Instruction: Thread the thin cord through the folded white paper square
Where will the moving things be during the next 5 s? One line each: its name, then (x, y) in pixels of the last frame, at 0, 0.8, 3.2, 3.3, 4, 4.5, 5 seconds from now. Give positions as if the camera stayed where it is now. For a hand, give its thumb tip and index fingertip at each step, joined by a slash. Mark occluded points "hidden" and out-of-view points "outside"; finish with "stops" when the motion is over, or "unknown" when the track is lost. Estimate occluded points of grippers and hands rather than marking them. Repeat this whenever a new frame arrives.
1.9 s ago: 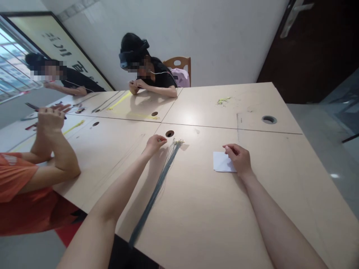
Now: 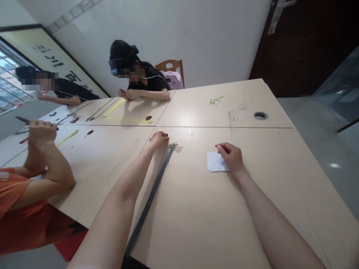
thin cord: hidden hidden (182, 195) (195, 184) (214, 198) (210, 192) (212, 191)
left hand: (170, 139)/(167, 140) (167, 137)/(165, 140) (190, 50)/(216, 61) (217, 100)/(227, 107) (213, 151)/(214, 156) (211, 149)/(212, 156) (209, 148)/(211, 153)
right hand: (220, 147)/(216, 148) (220, 148)/(216, 148) (223, 147)/(219, 147) (224, 146)/(220, 146) (217, 147)/(214, 147) (214, 152)/(212, 151) (215, 151)/(214, 153)

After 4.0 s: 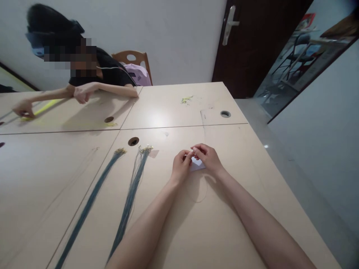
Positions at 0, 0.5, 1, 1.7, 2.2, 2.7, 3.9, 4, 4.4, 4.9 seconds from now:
thin cord: (199, 201) (195, 196) (196, 195) (196, 194) (196, 194) (196, 193) (196, 190) stops

